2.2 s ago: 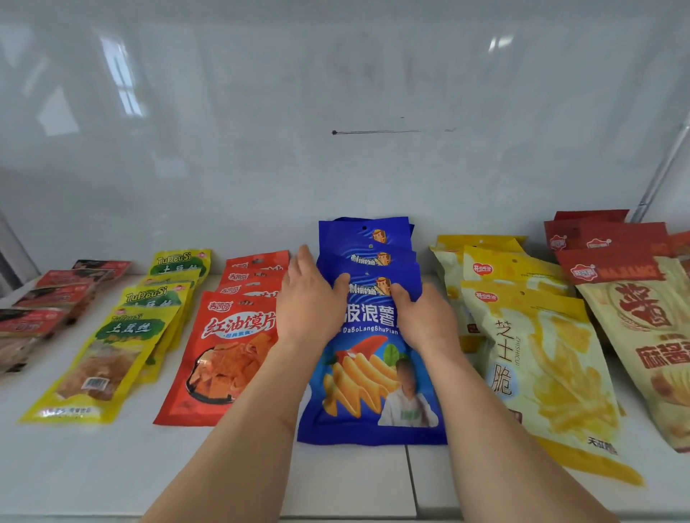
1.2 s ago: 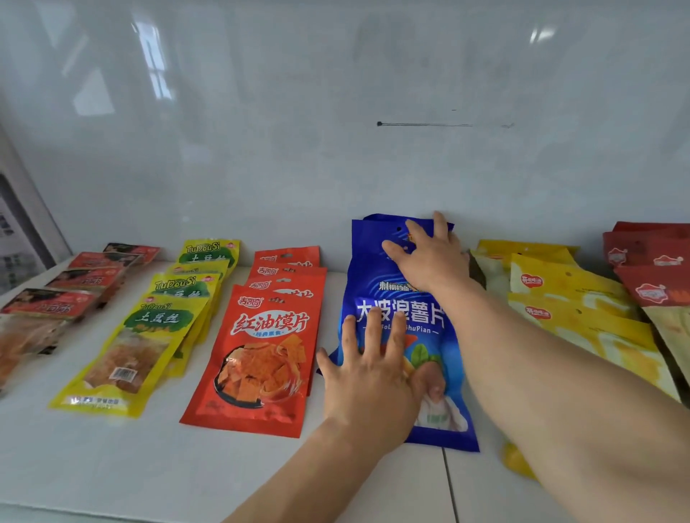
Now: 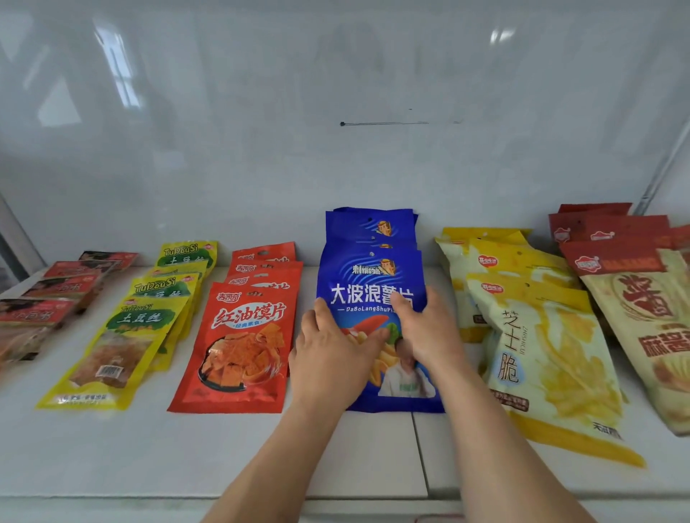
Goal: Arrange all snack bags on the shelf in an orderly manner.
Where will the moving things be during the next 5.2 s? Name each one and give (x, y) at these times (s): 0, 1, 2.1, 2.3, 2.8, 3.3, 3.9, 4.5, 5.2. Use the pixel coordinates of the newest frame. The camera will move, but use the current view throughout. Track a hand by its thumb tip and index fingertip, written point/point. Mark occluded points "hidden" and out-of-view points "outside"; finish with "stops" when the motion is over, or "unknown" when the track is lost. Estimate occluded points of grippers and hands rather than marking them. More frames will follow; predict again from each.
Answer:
blue wavy potato chip bags: (373, 321) (375, 329) (362, 333) stops
yellow cheese crisp bags: (552, 361) (552, 361) (552, 361) (568, 370) (560, 363) (549, 341) (530, 338) (524, 341) (517, 333)
left hand: (386, 322)/(320, 293) (369, 305)/(328, 276) (470, 320)/(436, 293) (537, 324)/(480, 304) (532, 315)/(507, 320) (526, 307)/(487, 303) (504, 297)/(466, 304) (499, 279)/(450, 286) (503, 273)/(453, 267)
right hand: (392, 290)/(411, 289) (370, 247)/(407, 229) (525, 287)/(527, 273) (571, 322)/(588, 310) (544, 302)/(571, 292) (541, 285)/(570, 281) (545, 270)/(542, 285) (536, 253)/(531, 270) (516, 240)/(542, 242)

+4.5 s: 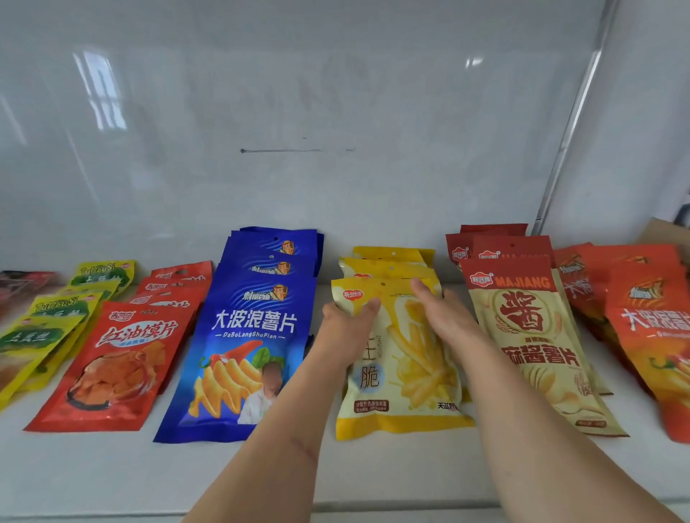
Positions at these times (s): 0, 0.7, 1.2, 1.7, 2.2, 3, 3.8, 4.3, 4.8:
yellow cheese crisp bags: (397, 356) (397, 349) (402, 349) (396, 352) (393, 346) (383, 353) stops
beige and red Majiang chip bags: (534, 347) (534, 347) (534, 347) (534, 347) (534, 347) (518, 348) (519, 351) (522, 355) (523, 356)
left hand: (375, 297)/(343, 303) (379, 291)/(344, 285) (437, 359)/(405, 316) (429, 360)/(400, 320) (433, 353)/(396, 309) (526, 322)/(488, 319) (501, 252)/(498, 273) (507, 252)/(455, 243) (546, 340)/(512, 306)
right hand: (411, 272)/(427, 288) (405, 259)/(440, 261) (363, 266)/(383, 255) (358, 269)/(377, 262) (415, 252)/(427, 230) (531, 308)/(546, 304) (532, 261)/(527, 263) (526, 261)/(533, 259) (485, 260)/(490, 242)

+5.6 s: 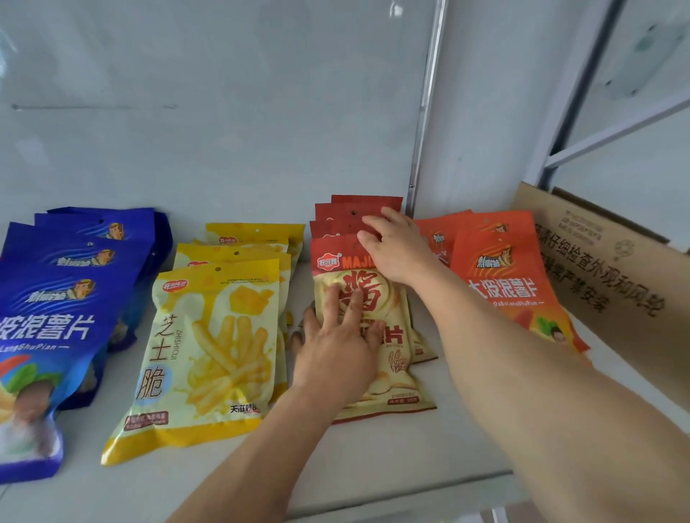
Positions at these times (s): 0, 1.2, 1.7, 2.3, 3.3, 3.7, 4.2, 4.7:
orange wavy potato chip bags: (512, 302) (513, 322) (502, 321) (492, 323) (503, 320) (498, 319) (495, 319) (500, 317)
left hand: (379, 319)/(358, 283) (515, 305)/(462, 284) (481, 242)/(457, 248) (473, 252)/(419, 250) (545, 292)/(490, 252) (553, 328)/(505, 288) stops
right hand: (361, 229)/(364, 215) (522, 271)/(520, 263) (512, 241)/(508, 239) (498, 258)/(505, 256) (483, 234)/(508, 204) (454, 245)/(454, 226) (456, 245)/(451, 246) (476, 233)/(475, 240)

